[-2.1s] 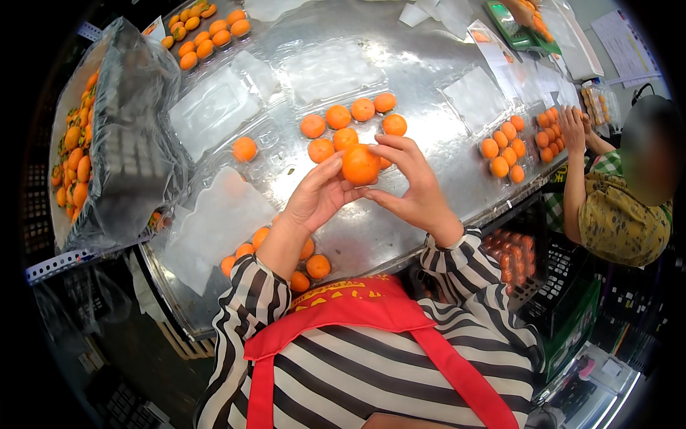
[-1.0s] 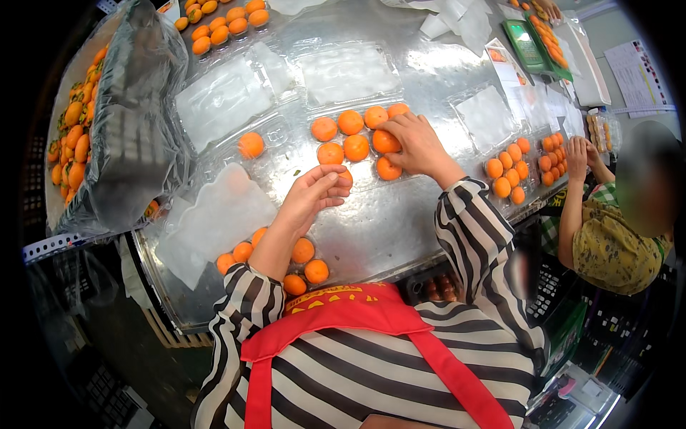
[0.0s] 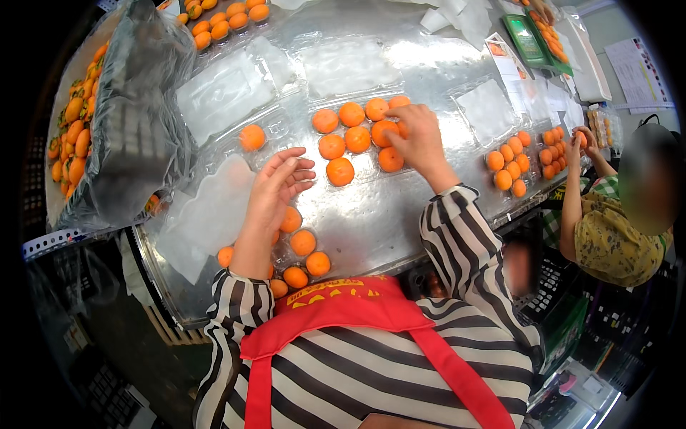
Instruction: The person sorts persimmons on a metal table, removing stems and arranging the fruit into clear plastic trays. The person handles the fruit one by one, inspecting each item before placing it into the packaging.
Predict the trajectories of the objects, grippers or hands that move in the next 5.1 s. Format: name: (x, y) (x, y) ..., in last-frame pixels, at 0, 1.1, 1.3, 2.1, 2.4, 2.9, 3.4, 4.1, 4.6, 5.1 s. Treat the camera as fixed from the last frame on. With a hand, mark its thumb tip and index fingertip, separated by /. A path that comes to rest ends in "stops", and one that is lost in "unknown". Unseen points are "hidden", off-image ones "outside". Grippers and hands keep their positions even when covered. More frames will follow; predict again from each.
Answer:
orange persimmon: (357, 139) (356, 142) (357, 140) (359, 136) (358, 137) (380, 175) (359, 220) (352, 212) (347, 210) (337, 231)
left hand: (293, 159)/(303, 152) (292, 164)/(303, 158) (294, 165)/(305, 158) (274, 167)/(287, 157) (234, 184)/(249, 168) (239, 273)/(235, 267) (260, 281)/(253, 263) (259, 268)/(251, 255) (246, 256)/(238, 243) (274, 239)/(272, 213)
right hand: (389, 131)/(387, 116) (359, 148)/(350, 131) (359, 147)/(351, 131) (359, 145)/(351, 126) (363, 142)/(352, 126) (389, 172)/(375, 160) (366, 220)/(356, 203) (353, 220)/(350, 197) (348, 216)/(346, 196) (341, 246)/(333, 226)

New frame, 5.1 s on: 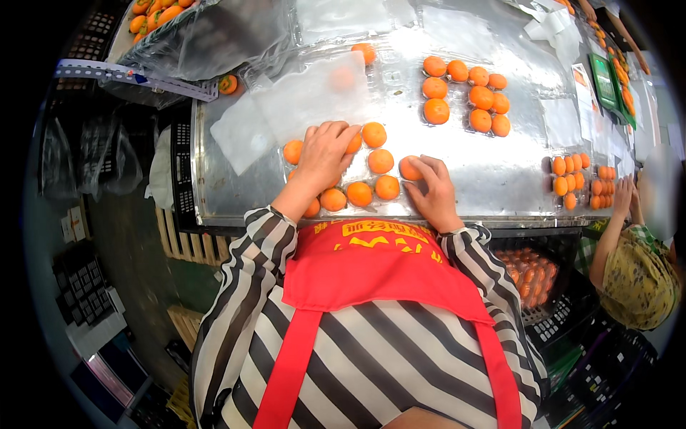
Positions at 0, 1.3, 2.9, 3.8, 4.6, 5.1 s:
orange persimmon: (350, 140) (375, 151) (383, 160) (276, 175) (276, 155) (320, 149)
left hand: (347, 154)/(357, 127) (349, 133)/(386, 137) (366, 158)/(371, 149) (267, 171)/(282, 145) (275, 154)/(286, 124) (320, 154)/(334, 124)
right hand: (409, 184)/(412, 159) (386, 182)/(391, 132) (392, 164)/(387, 136) (464, 179)/(467, 167) (441, 183)/(445, 175) (438, 188)/(442, 181)

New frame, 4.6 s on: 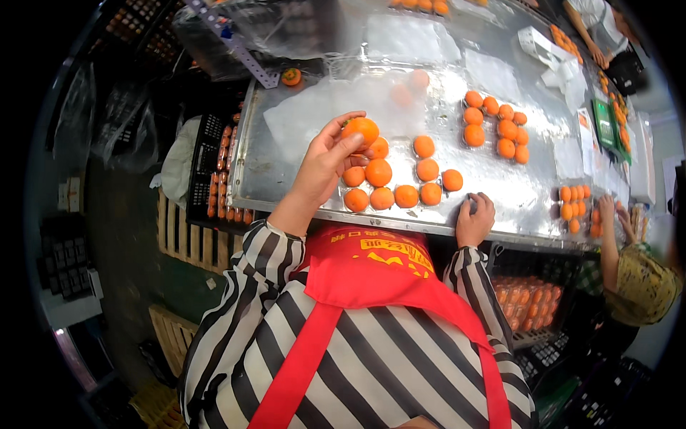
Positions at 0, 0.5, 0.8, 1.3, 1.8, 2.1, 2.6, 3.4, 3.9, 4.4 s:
orange persimmon: (360, 133) (397, 138) (393, 123) (364, 120) (311, 151) (319, 158) (321, 151) stops
orange persimmon: (377, 148) (377, 148) (377, 148) (377, 148) (377, 148) (377, 148) (374, 151) (385, 131) stops
left hand: (357, 134)/(362, 116) (392, 144)/(400, 126) (398, 138)/(399, 111) (363, 123)/(371, 113) (318, 159)/(313, 145) (321, 165)/(320, 149) (330, 153)/(331, 135) (374, 155)/(371, 121) (375, 146)/(378, 121) (376, 145)/(378, 120)
right hand: (467, 202)/(471, 196) (465, 206)/(468, 201) (467, 205)/(470, 200) (466, 207)/(470, 203) (405, 166)/(407, 153) (379, 155)/(377, 140) (373, 157)/(371, 136) (402, 126)/(381, 126) (402, 131)/(384, 133) (391, 133)/(387, 131)

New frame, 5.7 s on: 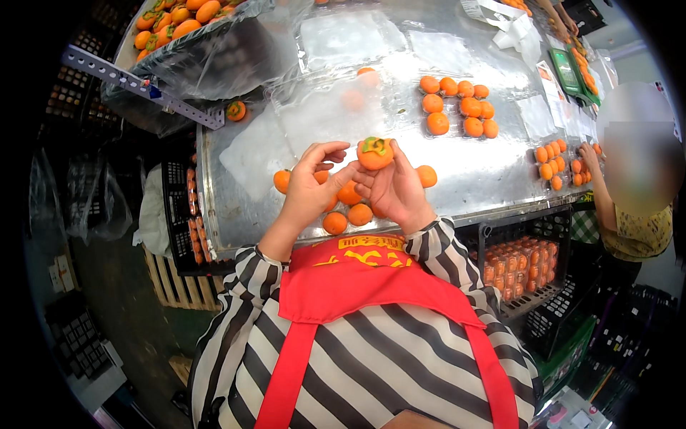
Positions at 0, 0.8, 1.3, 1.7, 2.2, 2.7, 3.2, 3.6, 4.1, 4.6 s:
orange persimmon: (426, 176) (426, 176) (426, 176) (426, 176) (423, 174) (442, 171) (443, 168) (442, 168) (430, 169) (429, 169)
orange persimmon: (283, 181) (283, 181) (283, 181) (283, 181) (284, 179) (285, 179) (283, 182) (283, 182) (303, 164) (290, 158)
orange persimmon: (374, 153) (455, 103) stops
left hand: (349, 171)/(344, 146) (301, 172)/(301, 159) (290, 171)/(291, 159) (307, 178)/(309, 167) (292, 174)/(293, 163) (295, 174)/(297, 162) (287, 185)/(285, 170) (287, 188)/(281, 168) (307, 170)/(306, 147) (296, 165)/(291, 141)
right hand: (394, 143)/(360, 147) (447, 104)/(460, 93) (442, 103)/(453, 96) (450, 101)/(458, 95) (424, 191)/(422, 162) (457, 165)/(434, 160) (462, 161)/(436, 161) (431, 173)/(445, 159) (421, 179)/(433, 158) (431, 174)/(441, 156)

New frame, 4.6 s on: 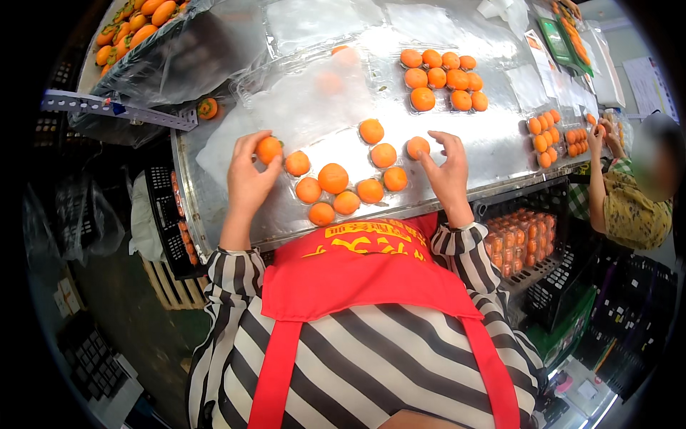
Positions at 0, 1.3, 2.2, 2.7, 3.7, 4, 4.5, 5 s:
orange persimmon: (269, 150) (269, 176) stops
orange persimmon: (370, 191) (370, 191) (376, 187) (373, 173) (386, 176) (396, 169) (386, 171) (392, 169)
left hand: (276, 157)/(269, 132) (343, 192)/(345, 177) (373, 184)/(375, 164) (348, 161)/(375, 162) (364, 159)/(382, 170) (380, 186)/(376, 151) (380, 182)/(380, 151) (370, 163)/(377, 154)
right hand: (422, 153)/(431, 134) (383, 200)/(386, 184) (412, 185)/(401, 177) (388, 193)/(398, 168) (385, 195)/(383, 156) (399, 178)/(394, 154) (413, 166)/(391, 161) (413, 158)/(392, 154)

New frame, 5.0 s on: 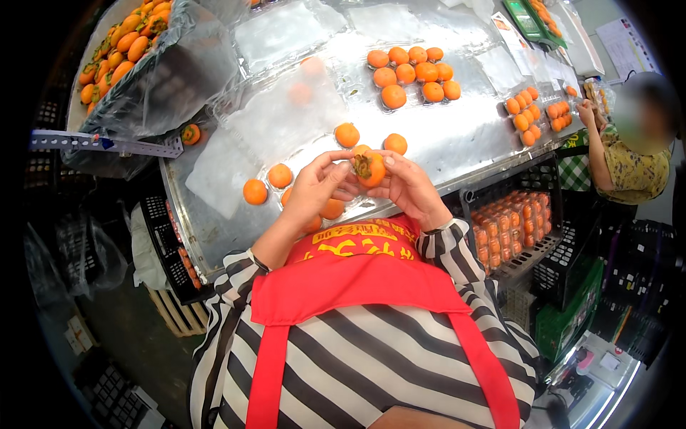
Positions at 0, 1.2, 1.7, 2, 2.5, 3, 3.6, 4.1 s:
orange persimmon: (369, 168) (417, 93) stops
left hand: (345, 165)/(353, 156) (294, 173)/(297, 162) (293, 174)/(296, 163) (286, 174)/(289, 163) (247, 171)/(249, 172) (237, 184)/(245, 180) (314, 199)/(316, 173) (312, 197)/(319, 169)
right hand: (387, 154)/(368, 153) (420, 101)/(409, 83) (417, 103)/(402, 84) (421, 107)/(412, 88) (421, 151)/(423, 141) (403, 166)/(409, 156) stops

